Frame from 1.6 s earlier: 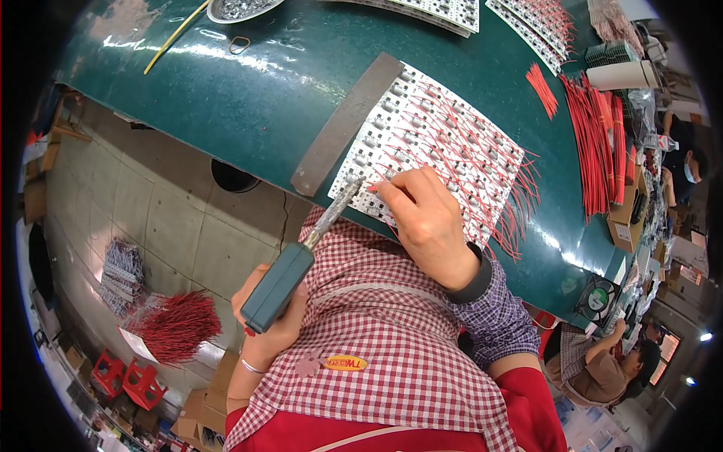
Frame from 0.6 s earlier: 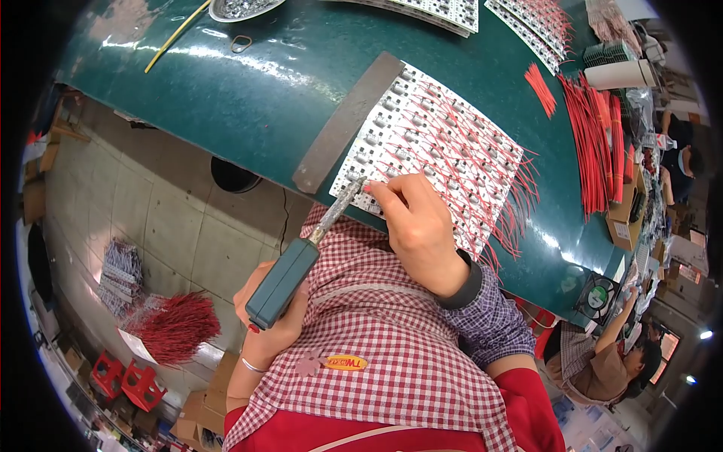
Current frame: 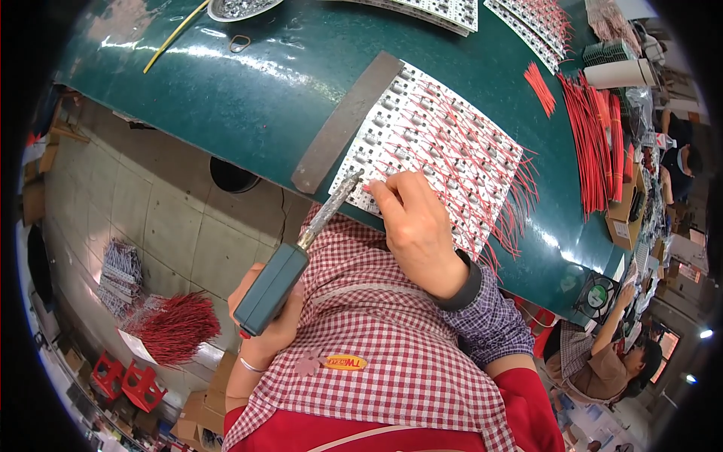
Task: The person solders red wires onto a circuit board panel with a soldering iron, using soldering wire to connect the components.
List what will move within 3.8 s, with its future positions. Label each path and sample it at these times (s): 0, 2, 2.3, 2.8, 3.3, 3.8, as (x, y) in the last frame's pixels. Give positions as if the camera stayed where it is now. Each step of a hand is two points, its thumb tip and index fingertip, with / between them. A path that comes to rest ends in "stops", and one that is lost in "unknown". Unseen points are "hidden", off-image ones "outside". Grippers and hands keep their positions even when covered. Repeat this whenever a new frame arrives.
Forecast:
small bunch of short red wires: (368, 188) (366, 188) (364, 190) (368, 198) (364, 203) (364, 203)
right hand: (389, 205)/(374, 185) (377, 204)/(370, 193) (375, 204)/(370, 194) (387, 211)/(378, 196) stops

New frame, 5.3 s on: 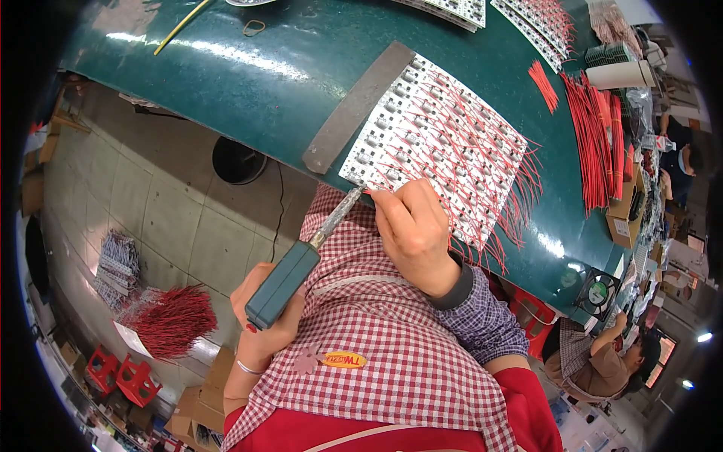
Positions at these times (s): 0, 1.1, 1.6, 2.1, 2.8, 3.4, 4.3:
soldering iron with teal handle: (304, 251) (296, 255) (224, 232) (230, 194) (244, 140) (256, 81) (211, 94)
circuit board panel with red wires: (439, 147) (439, 147) (439, 147) (439, 147) (439, 147) (439, 147) (493, 150)
left hand: (294, 290)/(290, 279) (292, 288)/(288, 278) (255, 256)/(242, 237) (189, 124)/(160, 125) (287, 159)/(255, 159) (286, 154)/(252, 137) (231, 161)/(212, 158)
right hand: (381, 203)/(381, 195) (383, 206)/(374, 192) (359, 222)/(361, 206) (335, 205)/(344, 194) (522, 110)/(521, 108) (430, 106)/(438, 79) (505, 136)/(495, 119)

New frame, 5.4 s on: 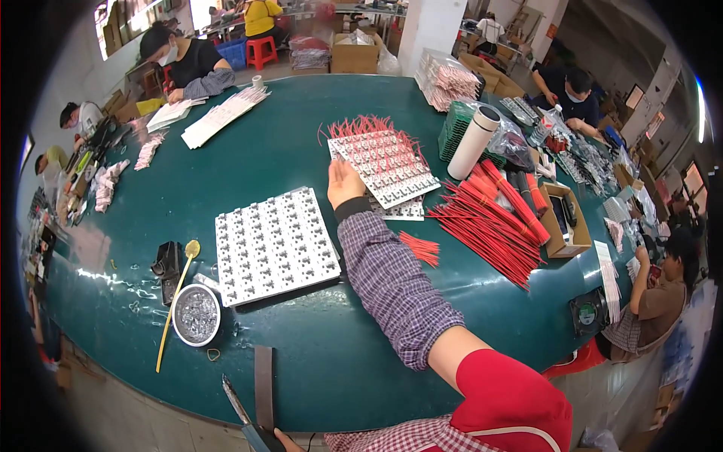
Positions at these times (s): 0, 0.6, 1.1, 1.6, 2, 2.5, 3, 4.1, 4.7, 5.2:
circuit board panel with red wires: (384, 166) (377, 168) (374, 169) (374, 169) (374, 169) (374, 169) (377, 170) (370, 170) (335, 164) (363, 176)
circuit board panel with red wires: (369, 176) (369, 176) (369, 176) (369, 176) (369, 176) (369, 176) (369, 176) (370, 201) (346, 194) hidden
small bunch of short red wires: hidden (309, 139) (271, 127) (397, 236) hidden hidden hidden hidden hidden hidden
left hand: (275, 427)/(254, 427) (290, 441)/(275, 440) (280, 424)/(260, 420) (283, 383)/(262, 372) (266, 423)/(242, 421) (275, 427)/(251, 428) (278, 430)/(255, 431) unknown
right hand: (343, 160)/(336, 159) (311, 144)/(312, 146) (285, 135)/(286, 134) (390, 237)/(386, 239) (408, 255)/(399, 254) (422, 195)/(422, 186) (406, 163)/(416, 163) (396, 174)/(405, 173) (369, 161)/(371, 160) (391, 178)/(401, 174)

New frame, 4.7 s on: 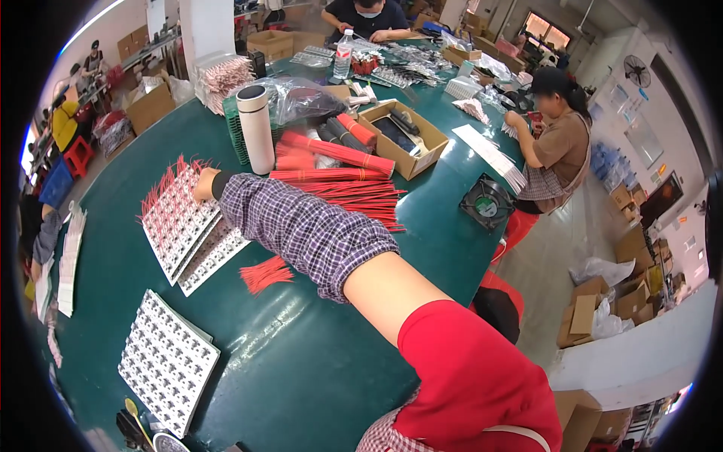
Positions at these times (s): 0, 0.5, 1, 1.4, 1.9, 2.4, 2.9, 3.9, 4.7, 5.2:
circuit board panel with red wires: (179, 219) (205, 214) (201, 223) stops
white circuit board panel: (166, 362) (166, 362) (166, 362) (165, 367) (281, 398) (310, 399) (309, 393) (313, 416) (313, 409) (313, 409)
left hand: (274, 424)/(251, 432) (275, 416)/(251, 425) outside outside outside outside outside outside outside outside
right hand: (202, 196)/(205, 193) (227, 200)/(235, 188) (222, 356)/(176, 336) (224, 350)/(191, 349) (357, 361)/(329, 376) (376, 377)/(352, 374) (358, 394)/(331, 393) (304, 385)/(306, 391) (275, 271)/(268, 263) (267, 262)/(267, 261)

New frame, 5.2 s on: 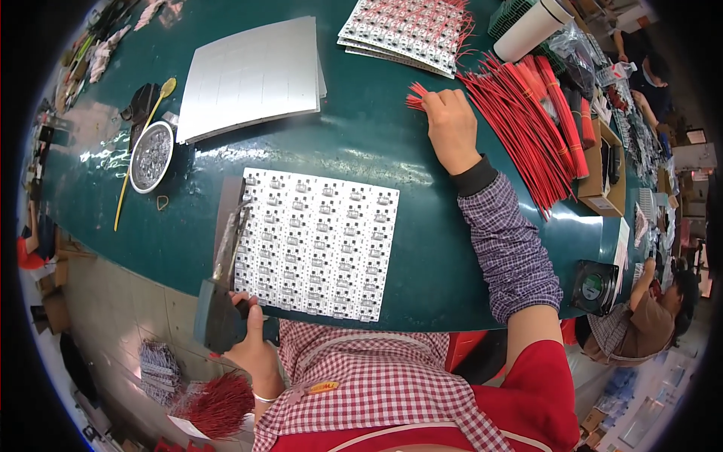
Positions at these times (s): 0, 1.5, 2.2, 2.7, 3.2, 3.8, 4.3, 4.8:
soldering iron with teal handle: (216, 288) (320, 257) (348, 252) (339, 260) (347, 258) (335, 265) (341, 270) (344, 274)
small bunch of short red wires: (418, 99) (398, 208) (397, 208) (395, 208) (397, 209) (396, 210) (395, 219) (394, 224)
left hand: (250, 306)/(227, 292) (329, 307)/(312, 281) (351, 291)/(339, 282) (341, 297)/(332, 282) (346, 298)/(339, 287) (339, 300)/(330, 288) (341, 307)/(332, 293) (342, 311)/(335, 303)
right hand: (427, 105)/(429, 103) (414, 215)/(406, 204) (412, 222)/(405, 204) (411, 221)/(404, 204) (412, 220)/(406, 206) (411, 224)/(405, 206) (410, 228)/(405, 218) (408, 232)/(404, 223)

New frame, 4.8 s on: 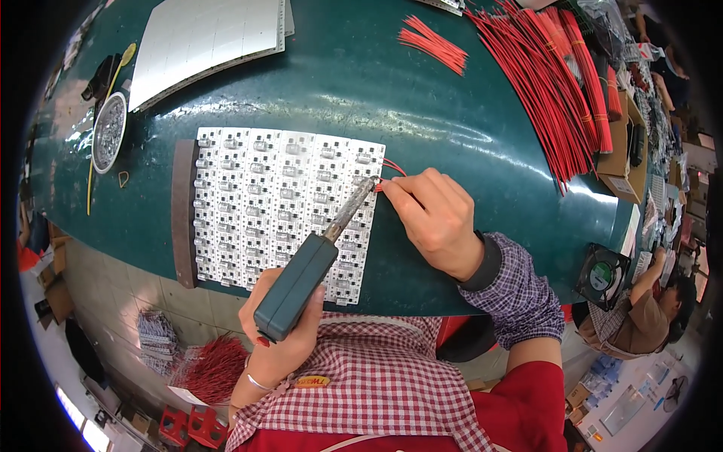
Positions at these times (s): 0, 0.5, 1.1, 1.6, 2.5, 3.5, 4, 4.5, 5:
soldering iron with teal handle: (319, 246) (311, 254) (313, 255) (320, 252) (310, 265) (306, 275) (317, 270) (300, 280) (313, 281)
small bunch of short red wires: (380, 186) (380, 186) (381, 189) (379, 187) (377, 202) (378, 209) (376, 206) (376, 207) hidden
left hand: (316, 291)/(308, 282) (311, 295)/(304, 284) (313, 298)/(304, 284) (317, 295)/(308, 288) (310, 304)/(302, 293) (308, 310)/(300, 297) (315, 308)/(306, 303) (306, 313)/(297, 301) (312, 318)/(304, 306)
right hand: (397, 196)/(392, 186) (397, 196)/(392, 186) (397, 199)/(392, 190) (398, 199)/(391, 188) (394, 212)/(390, 204) (395, 218)/(389, 207) stops

